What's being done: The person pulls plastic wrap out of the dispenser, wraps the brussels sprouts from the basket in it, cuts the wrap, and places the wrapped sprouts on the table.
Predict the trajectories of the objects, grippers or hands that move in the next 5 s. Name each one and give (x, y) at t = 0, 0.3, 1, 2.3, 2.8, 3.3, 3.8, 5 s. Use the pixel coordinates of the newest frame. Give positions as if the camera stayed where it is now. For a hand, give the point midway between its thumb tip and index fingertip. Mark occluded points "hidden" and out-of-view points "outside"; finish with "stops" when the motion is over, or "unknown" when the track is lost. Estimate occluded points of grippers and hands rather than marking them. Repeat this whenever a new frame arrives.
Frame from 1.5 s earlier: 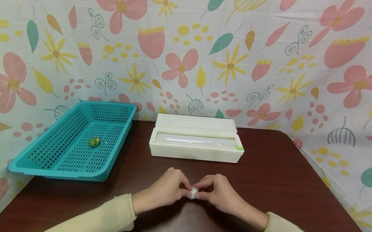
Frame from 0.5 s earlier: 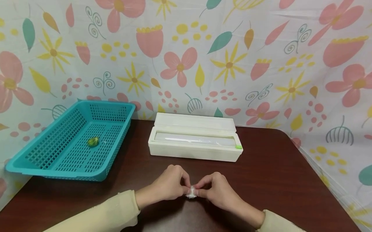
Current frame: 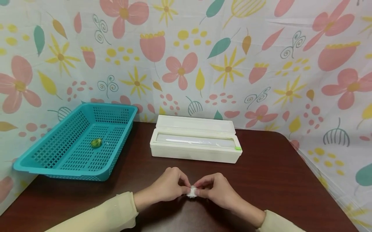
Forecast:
plastic-wrapped brussels sprout: (192, 191) (192, 191) (193, 187) (196, 191) (195, 190) (197, 190) (198, 191) (200, 190)
left hand: (196, 191) (195, 190) (196, 189) (202, 195) (201, 195) (203, 196) (204, 195) (202, 188)
right hand: (199, 190) (200, 189) (201, 183) (200, 193) (201, 193) (201, 194) (208, 195) (206, 192)

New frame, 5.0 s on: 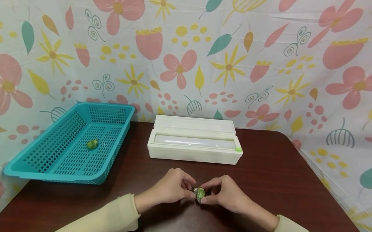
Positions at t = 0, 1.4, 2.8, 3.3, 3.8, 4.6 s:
plastic-wrapped brussels sprout: (200, 194) (248, 182) stops
left hand: (201, 192) (225, 196) (224, 197) (223, 196) (215, 192) (178, 152)
right hand: (206, 195) (254, 181) (255, 180) (257, 179) (252, 176) (240, 163)

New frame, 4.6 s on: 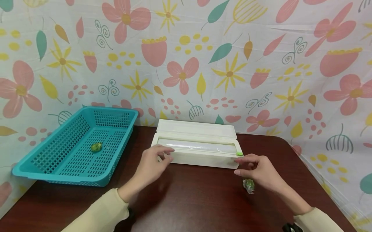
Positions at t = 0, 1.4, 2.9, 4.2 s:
left hand: (179, 155) (172, 143) (170, 133) (170, 135)
right hand: (241, 166) (238, 152) (239, 144) (225, 143)

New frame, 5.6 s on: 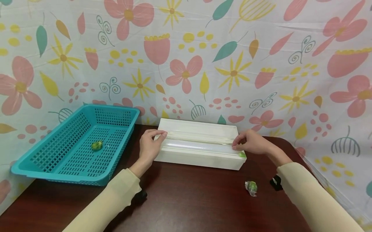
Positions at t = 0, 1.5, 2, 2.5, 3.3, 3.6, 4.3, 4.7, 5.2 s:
clear plastic wrap sheet: (199, 142) (201, 133) (202, 128) (204, 122) (205, 117) (206, 117) (207, 122) (208, 135) (205, 169)
left hand: (171, 133) (167, 121) (165, 110) (163, 102) (160, 91) (160, 89) (154, 89) (149, 110) (144, 168)
right hand: (238, 148) (248, 131) (254, 121) (261, 113) (271, 106) (276, 107) (289, 119) (296, 146) (291, 195)

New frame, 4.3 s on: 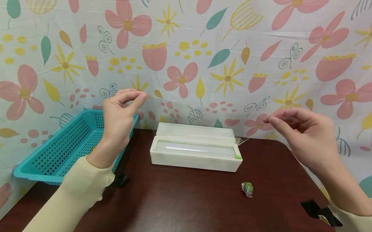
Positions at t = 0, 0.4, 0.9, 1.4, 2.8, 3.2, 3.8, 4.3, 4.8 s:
clear plastic wrap sheet: (201, 124) (202, 136) (200, 168) (195, 188) (195, 193) stops
left hand: (152, 93) (147, 113) (142, 167) (141, 196) (154, 226) (154, 223) (156, 217) stops
right hand: (277, 120) (283, 145) (281, 192) (263, 225) outside outside (247, 224) stops

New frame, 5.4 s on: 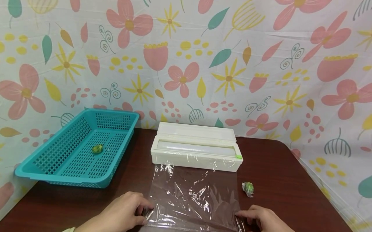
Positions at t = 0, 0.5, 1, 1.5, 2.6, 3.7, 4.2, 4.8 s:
bare green brussels sprout: (98, 149) (98, 149) (98, 149) (98, 149) (98, 149) (97, 149) (97, 149) (96, 141)
left hand: (157, 217) (156, 215) (153, 206) (136, 162) (104, 143) (104, 148) (105, 149) (104, 141)

